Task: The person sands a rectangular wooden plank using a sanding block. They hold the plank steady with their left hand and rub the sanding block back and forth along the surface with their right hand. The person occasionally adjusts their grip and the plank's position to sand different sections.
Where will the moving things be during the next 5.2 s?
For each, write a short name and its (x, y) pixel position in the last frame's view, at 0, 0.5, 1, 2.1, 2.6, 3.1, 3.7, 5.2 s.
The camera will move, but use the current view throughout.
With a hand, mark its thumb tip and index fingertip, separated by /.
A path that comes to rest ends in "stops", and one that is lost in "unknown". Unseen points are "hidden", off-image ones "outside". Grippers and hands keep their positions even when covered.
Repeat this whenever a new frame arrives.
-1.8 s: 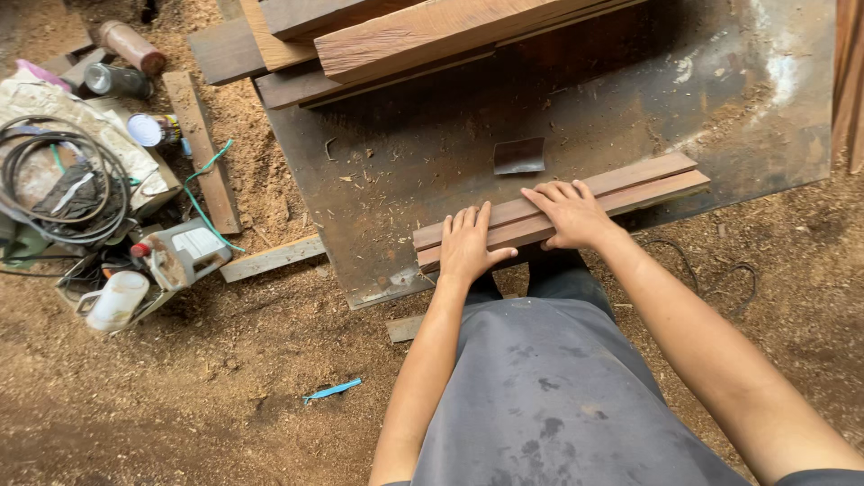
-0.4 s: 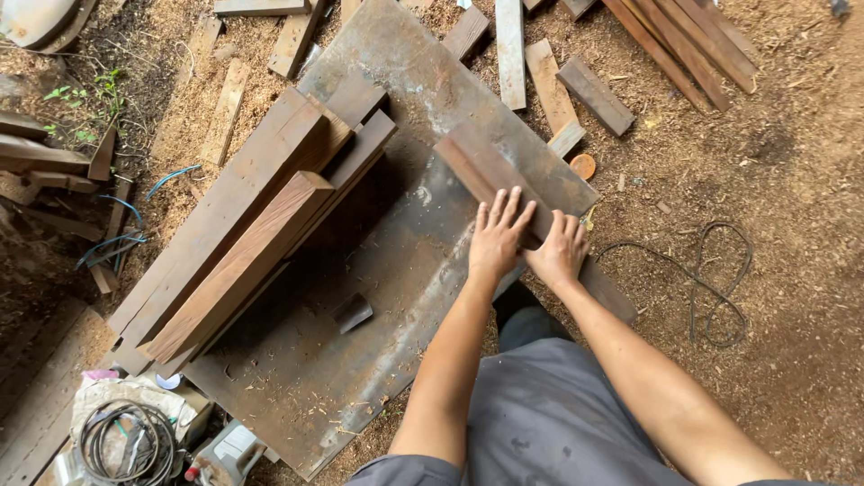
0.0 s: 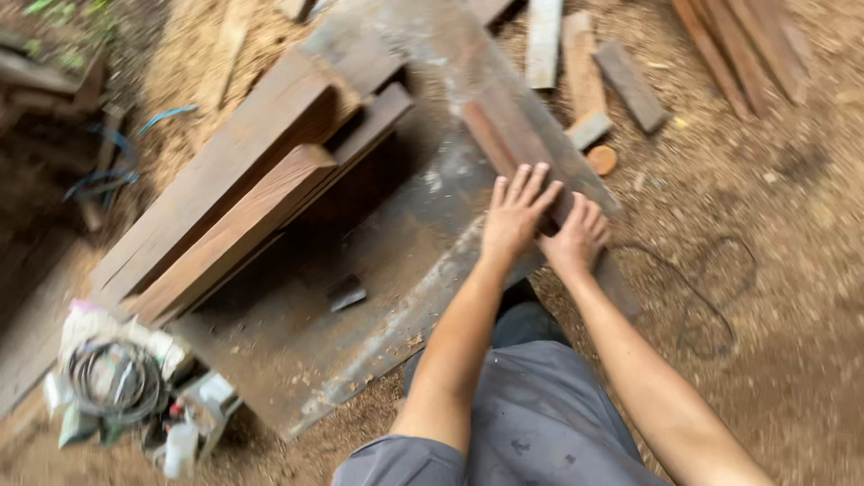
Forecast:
long grooved wooden plank: (553, 209) (530, 166) stops
reddish-brown rectangular wooden plank: (232, 236) (232, 236) (220, 180) (364, 271) (413, 290) (404, 284) (398, 292) (369, 311)
left hand: (535, 216)/(560, 176) (382, 208)/(349, 173) (240, 208)/(178, 177) (349, 297)/(324, 274) (403, 309)/(379, 285) (417, 319)/(376, 288) (386, 344)/(347, 305) (344, 357)/(324, 334)
right hand: (537, 232)/(580, 194) (385, 179)/(373, 134) (246, 191)/(197, 158) (374, 272)/(348, 259) (426, 301)/(410, 270) (441, 298)/(389, 267) (441, 296)/(382, 276) (359, 279)/(347, 274)

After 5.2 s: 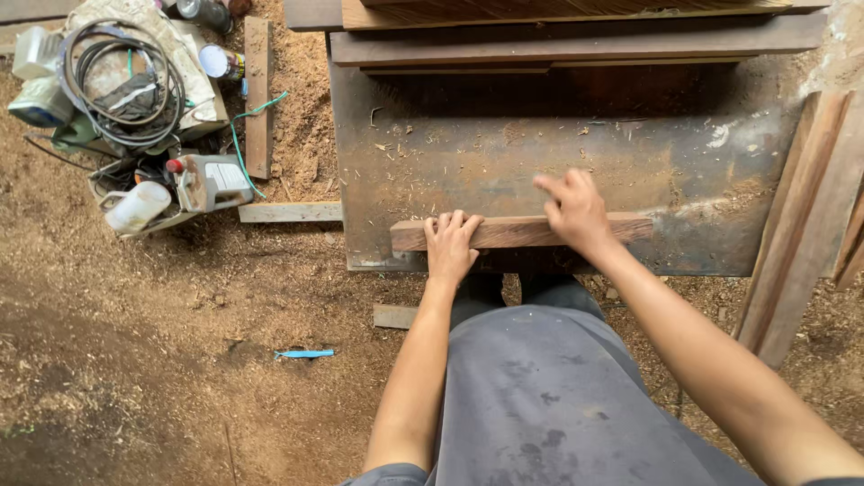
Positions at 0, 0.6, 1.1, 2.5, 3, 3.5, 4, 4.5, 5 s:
reddish-brown rectangular wooden plank: (521, 231) (526, 233) (517, 240) (501, 244) (506, 242) (519, 244) (518, 238) (530, 229) (522, 231)
small dark piece of sandpaper: hidden (546, 227) (506, 242) (450, 239) (462, 243) (478, 245) (511, 237) (523, 227) (523, 234)
left hand: (473, 252)/(479, 219) (454, 261)/(453, 218) (428, 253)/(443, 227) (399, 265)/(382, 222) (402, 259)/(398, 220) (429, 264)/(423, 217) (464, 262)/(466, 214) (478, 244)/(482, 213) (487, 247)/(496, 209)
right hand: (554, 201)/(541, 186) (543, 250)/(544, 205) (502, 266)/(501, 225) (453, 257)/(445, 215) (466, 259)/(461, 218) (484, 265)/(480, 223) (518, 260)/(515, 219) (529, 247)/(525, 201) (529, 252)/(523, 209)

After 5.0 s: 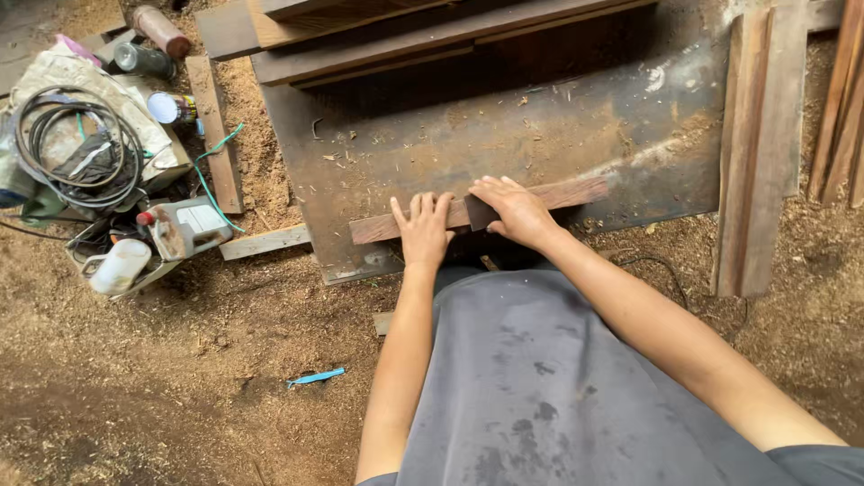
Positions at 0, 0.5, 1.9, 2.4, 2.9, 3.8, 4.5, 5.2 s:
reddish-brown rectangular wooden plank: (481, 209) (481, 205) (489, 217) (487, 213) (486, 204) (490, 220) stops
small dark piece of sandpaper: (479, 212) (495, 204) (564, 198) (595, 187) (588, 182) (570, 198) (612, 181) (548, 203)
left hand: (451, 233)/(448, 193) (457, 228)/(450, 192) (518, 239)/(520, 183) (527, 226)/(524, 178) (518, 212)/(523, 167) (531, 227)/(532, 190) (532, 230)/(529, 195) (512, 250)/(503, 202)
right hand: (490, 229)/(472, 187) (502, 226)/(489, 181) (575, 220)/(561, 175) (603, 205)/(586, 161) (592, 205)/(581, 155) (566, 220)/(568, 176) (599, 195)/(612, 174) (540, 225)/(543, 198)

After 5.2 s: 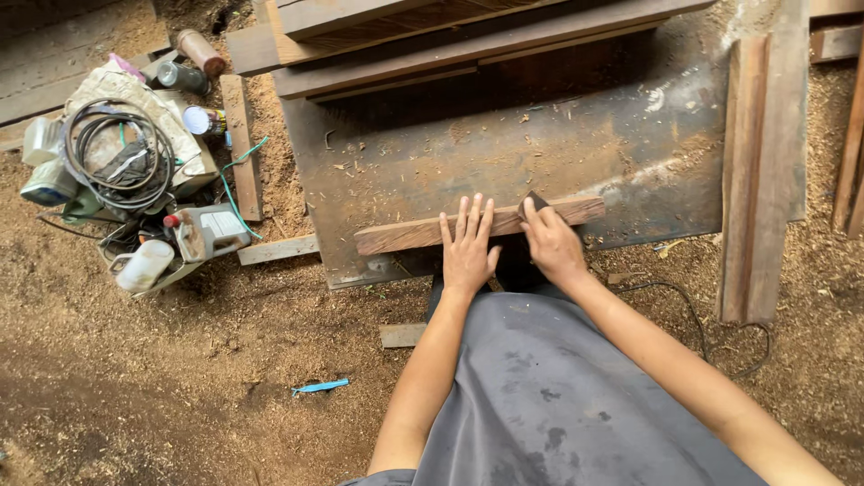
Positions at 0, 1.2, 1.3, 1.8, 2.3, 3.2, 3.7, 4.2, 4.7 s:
reddish-brown rectangular wooden plank: (481, 224) (469, 229) (466, 228) (451, 232) (450, 231) (454, 238) (469, 240) (463, 228) (470, 227)
small dark piece of sandpaper: (532, 204) (396, 222) (402, 219) (382, 223) (394, 222) (484, 224) (503, 217) (569, 191) (586, 189)
left hand: (498, 250)/(490, 201) (389, 280)/(380, 239) (383, 282)/(372, 238) (360, 274)/(331, 240) (360, 276)/(333, 240) (395, 271)/(396, 229) (448, 272)/(446, 223) (505, 261)/(496, 207) (507, 263)/(503, 210)
right hand: (524, 225)/(527, 199) (394, 236)/(402, 226) (393, 234)/(399, 223) (376, 239)/(379, 227) (383, 237)/(389, 230) (465, 235)/(474, 226) (494, 230)/(501, 224) (557, 205)/(563, 199) (571, 200)/(576, 195)

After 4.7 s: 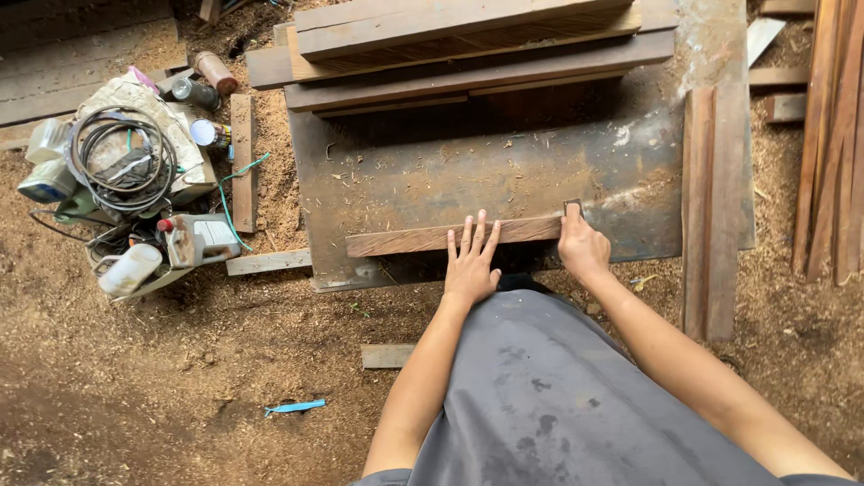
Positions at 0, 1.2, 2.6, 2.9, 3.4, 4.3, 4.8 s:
small dark piece of sandpaper: (572, 207) (527, 210) (428, 219) (434, 220) (392, 223) (401, 221) (375, 234)
left hand: (497, 273)/(496, 221) (468, 265)/(465, 217) (408, 272)/(398, 227) (379, 276)/(376, 230) (368, 273)/(360, 227) (370, 275)/(352, 227) (368, 278)/(352, 230)
right hand: (558, 216)/(563, 212) (520, 218)/(522, 217) (414, 233)/(427, 224) (417, 231)/(428, 225) (391, 243)/(388, 231) (391, 235)/(395, 225) (371, 250)/(367, 236)

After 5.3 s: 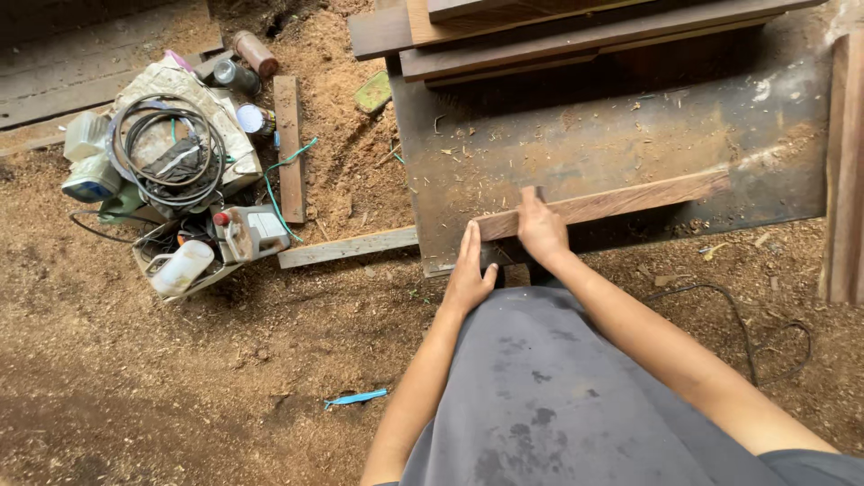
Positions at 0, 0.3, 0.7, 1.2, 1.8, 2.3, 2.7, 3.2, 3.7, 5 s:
reddish-brown rectangular wooden plank: (601, 205) (596, 211) (595, 210) (592, 211) (614, 200) (619, 197) (617, 203) (631, 199) (630, 194) (613, 197)
small dark piece of sandpaper: (533, 194) (551, 194) (538, 205) (603, 195) (652, 179) (700, 170) (711, 172) (742, 165) (698, 169) (529, 195)
left hand: (494, 266)/(472, 222) (494, 266)/(478, 220) (501, 266)/(499, 215) (526, 268)/(527, 214) (610, 245)/(626, 191) (648, 228)/(669, 176) (655, 233)/(671, 178) (650, 233)/(664, 180) (631, 239)/(638, 183) (505, 253)/(498, 202)
right hand: (519, 205)/(523, 197) (537, 207)/(542, 196) (530, 219)/(534, 207) (583, 206)/(587, 199) (645, 191)/(648, 185) (692, 184)/(691, 176) (699, 186)/(699, 179) (720, 173)/(726, 169) (680, 180)/(680, 178) (521, 205)/(526, 206)

